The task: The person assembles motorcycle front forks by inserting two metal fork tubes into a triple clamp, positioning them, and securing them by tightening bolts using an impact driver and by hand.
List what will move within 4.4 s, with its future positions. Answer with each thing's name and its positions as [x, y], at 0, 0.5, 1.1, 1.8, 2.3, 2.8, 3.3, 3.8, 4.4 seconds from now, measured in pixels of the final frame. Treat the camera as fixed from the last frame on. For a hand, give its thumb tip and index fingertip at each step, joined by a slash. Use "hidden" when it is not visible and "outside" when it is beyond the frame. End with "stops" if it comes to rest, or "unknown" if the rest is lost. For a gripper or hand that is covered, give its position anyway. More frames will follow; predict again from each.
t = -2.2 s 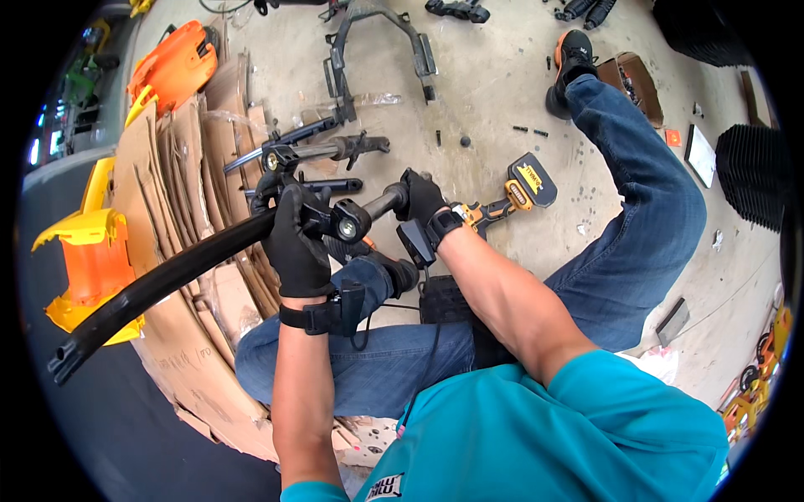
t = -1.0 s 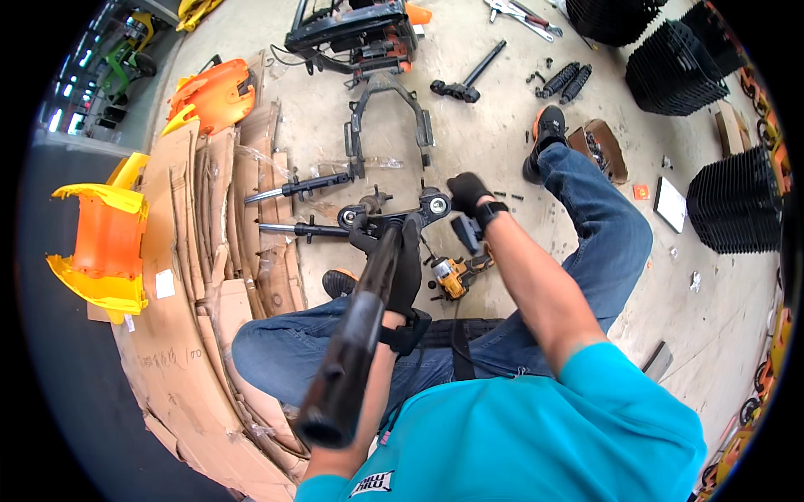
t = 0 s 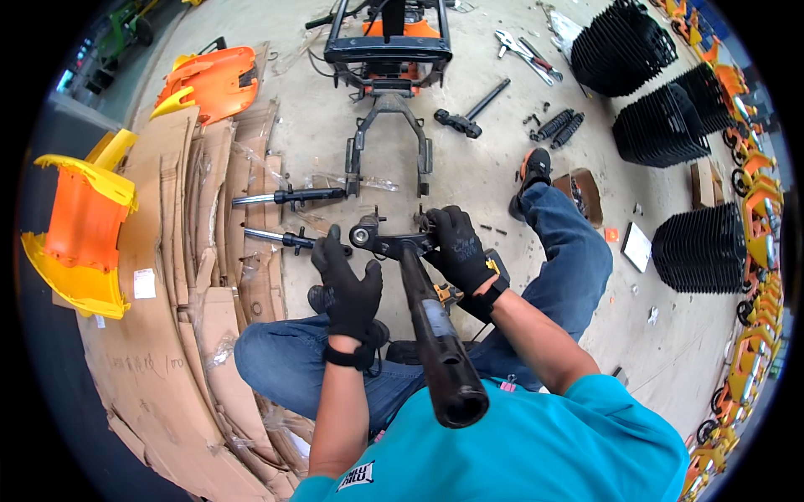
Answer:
black triple clamp with steering stem: [415, 274] [436, 275] [437, 276] [458, 264] [458, 261] [456, 263] [452, 263] [452, 260] [458, 245]
worn gray fork tube: [369, 222] [365, 229] [359, 226] [361, 238] stops
worn gray fork tube: [425, 222] [424, 219] [419, 217] [414, 214] [414, 214] [414, 215] [412, 212] [412, 210] [418, 213]
left hand: [375, 263]/[340, 231] [379, 247]/[366, 233] [375, 242]/[361, 229] [394, 254]/[372, 242] [397, 255]/[368, 250] [402, 258]/[370, 243] [401, 254]/[368, 248] [390, 253]/[368, 242] [392, 242]/[370, 236]
right hand: [430, 247]/[432, 215] [438, 244]/[439, 210] [427, 248]/[434, 204] [447, 231]/[440, 202] [448, 226]/[441, 201] [451, 229]/[441, 203] [445, 236]/[440, 191] [456, 240]/[447, 195] [455, 207]/[446, 201]

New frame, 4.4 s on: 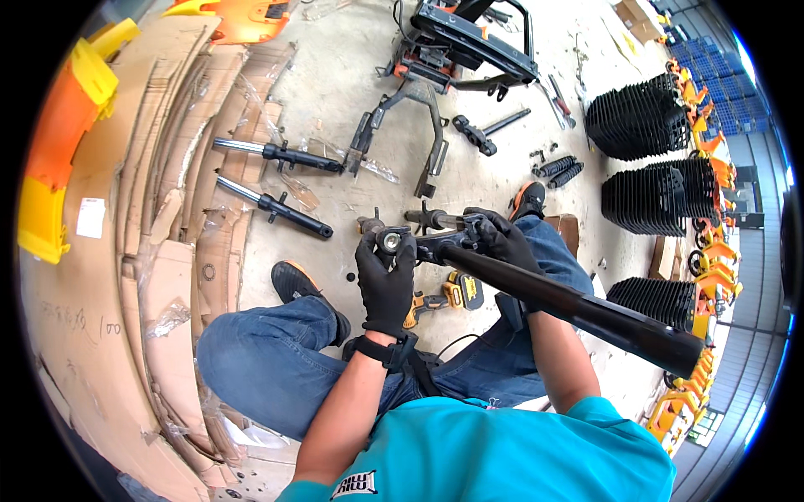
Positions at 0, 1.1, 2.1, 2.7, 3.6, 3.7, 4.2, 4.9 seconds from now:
black triple clamp with steering stem: [475, 264] [420, 303] [432, 306] [433, 302] [450, 266] [460, 236] [454, 191] [450, 170]
worn gray fork tube: [437, 218] [454, 234] [449, 232] [444, 231] [441, 225] [437, 223] [423, 214] [434, 211]
left hand: [409, 243]/[380, 227] [383, 265]/[375, 254] [354, 233]/[378, 232] [366, 237]/[382, 228] [379, 205]/[373, 217] [388, 197]/[374, 204] [388, 163]/[382, 185] [394, 164]/[380, 166]
right hand: [482, 225]/[468, 214] [472, 244]/[458, 240] [459, 230]/[444, 240] [454, 238]/[442, 238] [457, 206]/[450, 219] [448, 211]/[449, 200] [454, 196]/[450, 182] [454, 184]/[454, 169]

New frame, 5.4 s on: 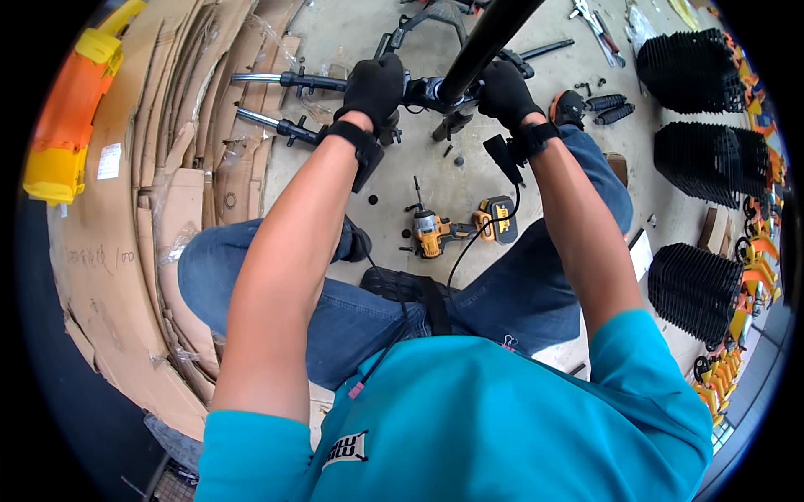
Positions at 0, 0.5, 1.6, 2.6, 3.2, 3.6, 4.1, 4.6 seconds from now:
black triple clamp with steering stem: [462, 73] [461, 66] [437, 56] [251, 99] [226, 111] [213, 135] [205, 168] [204, 166]
worn gray fork tube: [391, 127] [391, 122] [380, 115] [346, 147] [342, 129] [339, 118] [338, 126] [335, 127]
worn gray fork tube: [456, 120] [458, 114] [452, 112] [401, 117] [379, 141] [362, 168] [363, 187] [360, 184]
left hand: [396, 65]/[389, 74] [399, 61]/[386, 69] [373, 52]/[371, 50] [319, 95]/[322, 82] [288, 111]/[294, 91] [266, 132]/[275, 126] [254, 144]/[265, 144] [252, 144]/[264, 139]
right hand: [479, 92]/[477, 78] [479, 83]/[477, 67] [463, 71]/[461, 54] [400, 104]/[383, 97] [362, 155]/[360, 129] [336, 179]/[340, 167] [324, 200]/[327, 186] [327, 202]/[326, 194]

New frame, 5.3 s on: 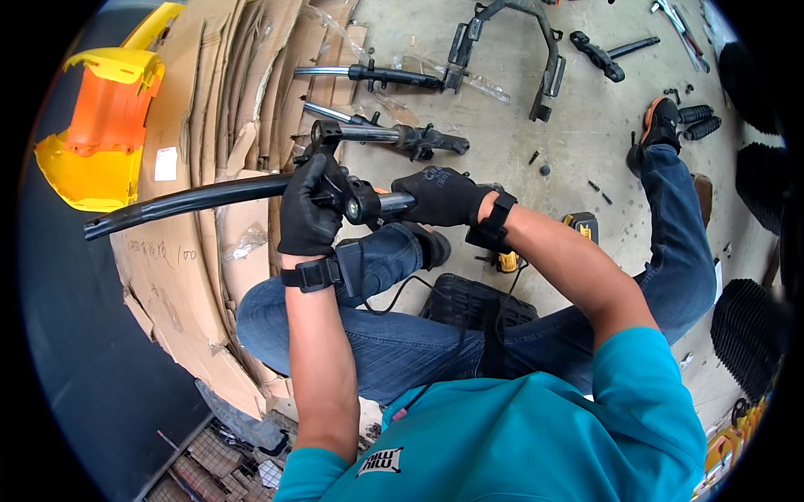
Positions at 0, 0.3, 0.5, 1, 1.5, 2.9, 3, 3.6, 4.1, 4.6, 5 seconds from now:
black triple clamp with steering stem: [261, 187] [267, 186] [272, 191] [283, 196] [297, 229] [299, 220] [299, 219] [300, 217] [297, 223] stops
worn gray fork tube: [400, 137] [405, 134] [412, 134] [419, 133] [463, 151] [569, 178] [566, 172] [565, 164] stops
worn gray fork tube: [430, 201] [437, 203] [440, 211] [441, 223] [476, 277] [474, 258] [475, 253] [474, 249] [466, 248] [465, 242] [466, 250]
left hand: [320, 160]/[331, 163] [321, 162]/[335, 156] [328, 168]/[339, 159] [350, 169]/[357, 156] [377, 208]/[393, 200] [357, 201]/[378, 198] [356, 201]/[377, 199] [354, 198]/[378, 196] [361, 203]/[377, 198] [351, 210]/[367, 192] [363, 223]/[367, 190]
right hand: [403, 219]/[402, 205] [413, 226]/[411, 213] [431, 187]/[422, 166] [390, 143]/[394, 132] [429, 163]/[430, 150] [544, 184]/[542, 185] [542, 177]/[540, 178] [530, 171]/[525, 150] [435, 259]/[431, 237] [431, 246]/[433, 233] [439, 262]/[433, 244]

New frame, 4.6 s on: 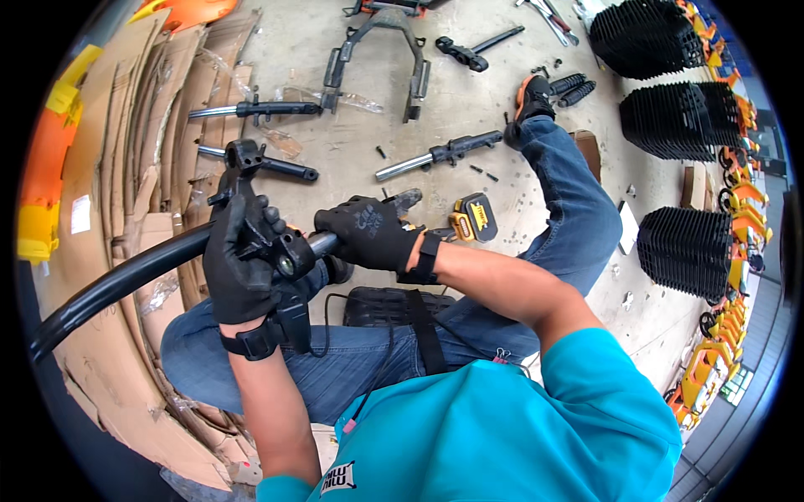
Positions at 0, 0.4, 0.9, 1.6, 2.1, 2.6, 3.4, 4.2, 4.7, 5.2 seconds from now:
black triple clamp with steering stem: [195, 241] [198, 243] [172, 255] [114, 260] [121, 279] [120, 281] [109, 275] [125, 259] [128, 265] [135, 262]
worn gray fork tube: [358, 228] [362, 236] [425, 175] [457, 130] [471, 122] stops
black and chrome fork tube: [253, 109] [253, 109] [253, 109] [253, 109] [253, 109] [261, 116] [368, 131] [403, 146] [411, 151] [402, 156]
left hand: [247, 215]/[260, 199] [260, 228]/[259, 196] [201, 222]/[223, 202] [98, 263]/[121, 228] [100, 275]/[136, 241] [107, 280]/[137, 247] [114, 242]/[158, 186] [138, 223]/[198, 183] [147, 229]/[214, 205] [155, 233]/[210, 200]
right hand: [329, 248]/[329, 235] [340, 261]/[331, 247] [400, 183]/[399, 179] [448, 141]/[449, 139] [297, 126]/[299, 114] [281, 126]/[279, 114] [403, 174]/[389, 132] [439, 183]/[429, 138] [450, 183]/[435, 144] [447, 182]/[435, 145]

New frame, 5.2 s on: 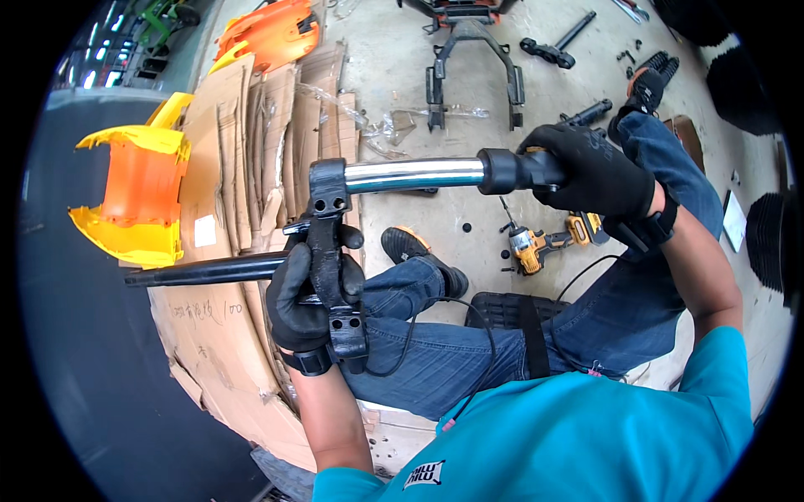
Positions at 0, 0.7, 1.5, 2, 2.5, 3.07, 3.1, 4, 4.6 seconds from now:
black triple clamp with steering stem: [270, 266] [328, 274] [305, 284] [289, 273] [333, 241] [354, 231] stops
black and chrome fork tube: [500, 171] [502, 176] [486, 177] [468, 173] [449, 167] [451, 171] [451, 170] [450, 162] [448, 163]
left hand: [289, 244]/[336, 217] [388, 257]/[374, 184] [355, 272]/[346, 205] [333, 244]/[331, 187] [393, 213]/[379, 178] [407, 206]/[395, 177] [405, 204]/[394, 175] [403, 205]/[398, 188] [400, 207]/[395, 186]
right hand: [547, 189]/[531, 155] [518, 191]/[513, 169] [515, 194]/[501, 169] [488, 188]/[478, 163] [459, 185]/[453, 160] [464, 188]/[454, 159] [468, 183]/[458, 155] [503, 221]/[502, 221] [492, 235]/[494, 235]

